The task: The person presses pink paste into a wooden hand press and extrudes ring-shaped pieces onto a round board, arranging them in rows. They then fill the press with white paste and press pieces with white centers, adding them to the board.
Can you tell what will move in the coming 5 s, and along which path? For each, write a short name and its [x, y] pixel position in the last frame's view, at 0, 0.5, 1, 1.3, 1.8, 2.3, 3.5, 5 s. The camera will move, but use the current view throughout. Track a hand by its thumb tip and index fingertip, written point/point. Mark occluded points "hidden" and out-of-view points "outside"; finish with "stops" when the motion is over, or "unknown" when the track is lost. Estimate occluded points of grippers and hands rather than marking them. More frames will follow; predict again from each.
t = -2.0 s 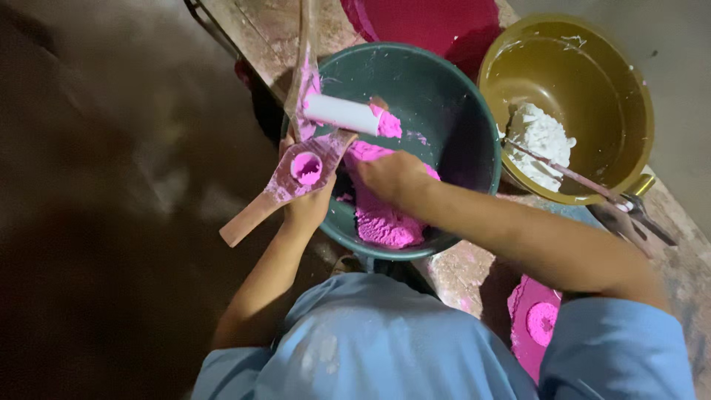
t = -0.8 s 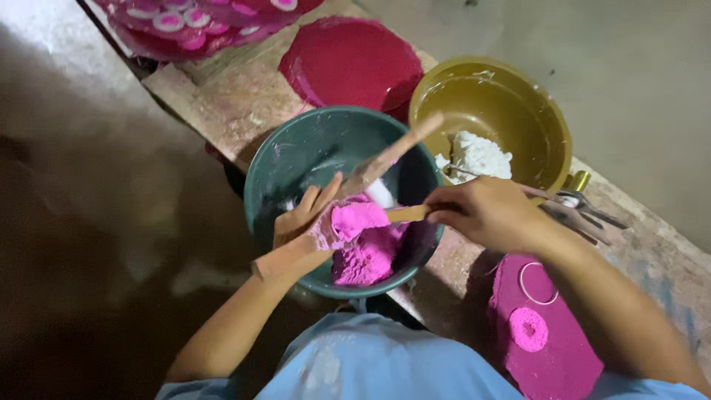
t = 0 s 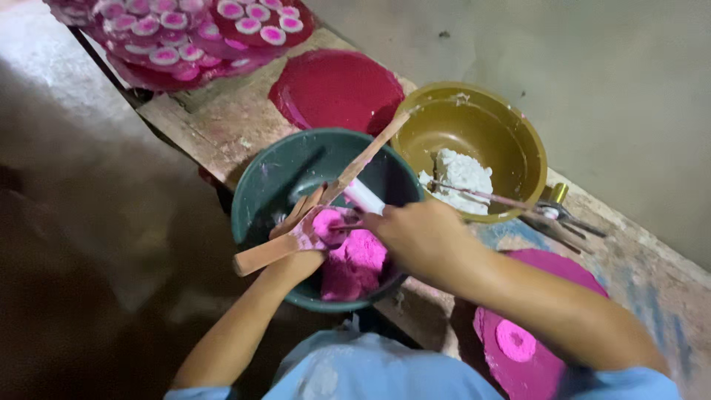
wooden hand press with brass barrel and pink paste: [327, 217] [306, 198] [311, 178] [267, 161] [391, 251] [487, 368] outside [577, 332]
small flat wooden spatula: [348, 227] [319, 193] [340, 208] [325, 253] [332, 260] [339, 268] stops
thin white ring mold: [523, 293] [523, 293] [523, 293] [523, 293] [523, 293] [523, 293] [534, 331] [546, 332]
round magenta mesh board: [541, 322] [541, 322] [541, 322] [541, 322] [541, 322] [541, 322] [552, 345] [580, 341]
left hand: [337, 234]/[338, 197] [317, 202]/[295, 168] [313, 182]/[294, 153] [286, 188]/[286, 186] [377, 285]/[382, 258] [473, 384]/[476, 361] [505, 363]/[529, 341] [518, 250]/[529, 255]
right hand: [388, 237]/[369, 221] [358, 229]/[345, 198] [360, 223]/[350, 200] [369, 268]/[349, 240] [474, 225]/[470, 153] outside/[534, 387] outside [618, 362]/outside

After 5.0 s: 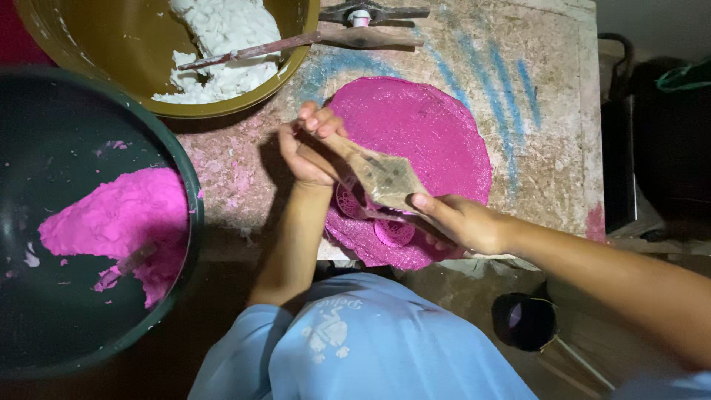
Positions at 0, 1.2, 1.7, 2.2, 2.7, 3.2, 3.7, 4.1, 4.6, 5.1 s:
wooden hand press with brass barrel and pink paste: [380, 183] [505, 180] [552, 211] [528, 204] [431, 188] [370, 160] [377, 152] [360, 161] [503, 144] [546, 196]
thin white ring mold: [355, 200] [361, 196] [360, 147] [354, 173] [354, 186] [354, 186] [354, 186] [354, 186] [354, 183] [356, 137]
round magenta mesh board: [405, 169] [405, 169] [405, 169] [397, 170] [394, 159] stops
left hand: [286, 125]/[303, 121] [357, 220]/[357, 150] [351, 159]/[320, 100] [341, 213]/[350, 193] [357, 183]/[353, 136] [253, 97]/[287, 111] [279, 94]/[304, 109] [261, 102]/[289, 119] [367, 205]/[350, 139] [373, 174]/[364, 96]
right hand: [417, 197]/[422, 232] [564, 222]/[496, 208] [586, 263]/[503, 237] [561, 253]/[488, 226] [476, 219]/[434, 237] [400, 169]/[408, 189] [405, 162]/[413, 173] [389, 170]/[396, 190] [544, 177]/[496, 190] [552, 241]/[499, 232]

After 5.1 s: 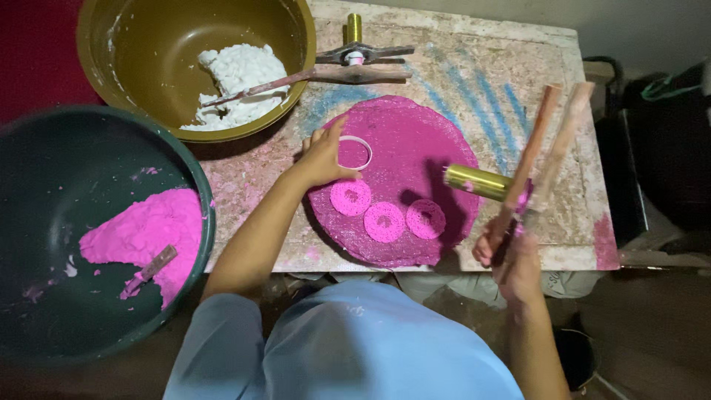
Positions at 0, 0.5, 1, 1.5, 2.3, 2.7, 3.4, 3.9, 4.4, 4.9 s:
wooden hand press with brass barrel and pink paste: [524, 191] [333, 332] [39, 354] outside outside outside [67, 250] [48, 248] outside outside
small flat wooden spatula: [152, 268] [152, 268] [152, 268] [152, 268] hidden hidden [105, 222] [50, 246] [43, 234] [53, 222]
left hand: [365, 183]/[354, 115] [335, 343]/[327, 324] outside/[37, 394] [0, 297]/[3, 287] outside outside [88, 271]/[39, 236] [57, 264]/[22, 229] [4, 283]/outside [1, 261]/outside
right hand: [532, 232]/[486, 231] [392, 319]/[386, 259] [211, 340]/[230, 291] [102, 220]/[69, 205] [149, 228]/[144, 221] [206, 256]/[173, 263] [81, 241]/[84, 238] [55, 233]/[21, 230] [52, 226]/[25, 218] [83, 229]/[45, 218]

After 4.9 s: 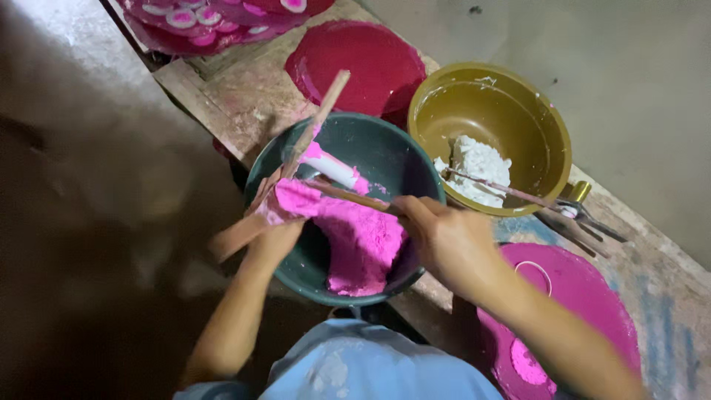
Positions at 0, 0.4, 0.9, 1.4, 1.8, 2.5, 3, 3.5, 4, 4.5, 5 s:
wooden hand press with brass barrel and pink paste: [291, 189] [297, 174] [274, 153] [403, 243] [425, 344] [625, 379] outside [581, 380] [587, 337] [565, 327] [556, 308]
small flat wooden spatula: [353, 198] [346, 228] [347, 238] [331, 265] stops
round magenta mesh board: [561, 322] [561, 322] [561, 322] [561, 322] [561, 322] [561, 322] [547, 353] [562, 348] stops
left hand: [322, 201]/[313, 177] [315, 176]/[286, 135] [295, 172]/[274, 148] [391, 284]/[408, 270] [429, 355]/[433, 340] [545, 310]/[554, 267] [485, 309]/[490, 296] [546, 272]/[594, 283] [534, 258]/[548, 246] [510, 247]/[524, 248] [509, 225]/[526, 230]
right hand: [417, 234]/[404, 211] [374, 247]/[365, 220] [378, 257]/[363, 235] [488, 211]/[466, 157] [482, 382]/[476, 361] outside outside outside [638, 372]/[587, 396] [600, 356]/outside [580, 342]/[563, 367]

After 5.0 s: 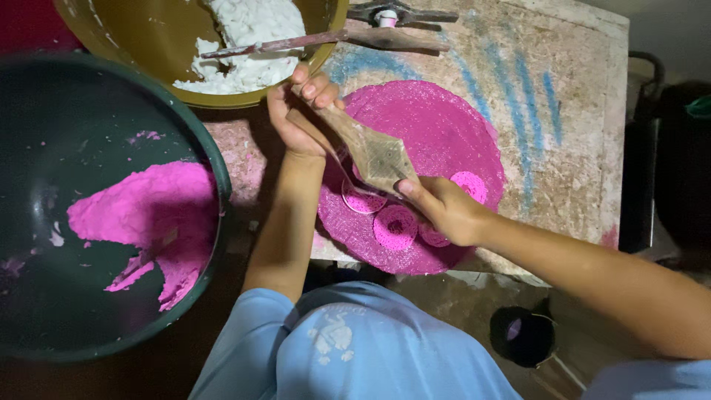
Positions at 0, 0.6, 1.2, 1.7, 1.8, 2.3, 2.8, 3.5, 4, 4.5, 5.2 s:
wooden hand press with brass barrel and pink paste: [372, 158] [505, 174] [564, 224] [557, 221] [554, 220] [496, 200] [493, 193] [452, 196] [392, 164] [398, 159] [410, 149]
thin white ring mold: [363, 192] [365, 191] [383, 135] [376, 170] [374, 174] [369, 189] [366, 174] [372, 187] stops
left hand: [277, 88]/[297, 83] [374, 191]/[365, 127] [366, 138]/[347, 81] [355, 214]/[368, 185] [360, 215]/[370, 195] [350, 210]/[327, 177] [346, 192]/[311, 162] [377, 174]/[362, 135] [283, 90]/[314, 102] [306, 95]/[326, 106] [317, 87]/[346, 90]
right hand: [403, 183]/[408, 208] [570, 214]/[500, 218] [605, 287]/[510, 253] [593, 284]/[502, 252] [593, 280]/[500, 247] [544, 258]/[465, 233] [543, 247]/[466, 229] [502, 238]/[446, 236] [431, 182]/[432, 209] [427, 175]/[436, 188] [441, 170]/[454, 177]

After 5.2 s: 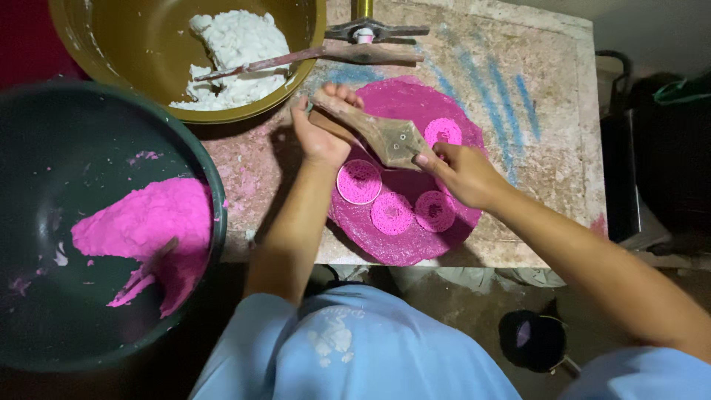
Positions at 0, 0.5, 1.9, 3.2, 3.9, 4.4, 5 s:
wooden hand press with brass barrel and pink paste: [391, 142] [466, 151] [347, 377] outside outside outside [47, 259]
small flat wooden spatula: [150, 267] [150, 267] [150, 267] hidden [100, 268] [145, 270] [49, 241]
thin white ring mold: [359, 181] [362, 182] [407, 161] stops
left hand: [301, 92]/[328, 92] [365, 208]/[349, 148] [334, 365]/[326, 345] [22, 217]/outside outside outside [79, 271]/outside
right hand: [421, 158]/[436, 166] [501, 192]/[462, 199] outside/[418, 345] outside [128, 242]/[134, 233] [178, 247]/[178, 245] [88, 227]/[84, 220]

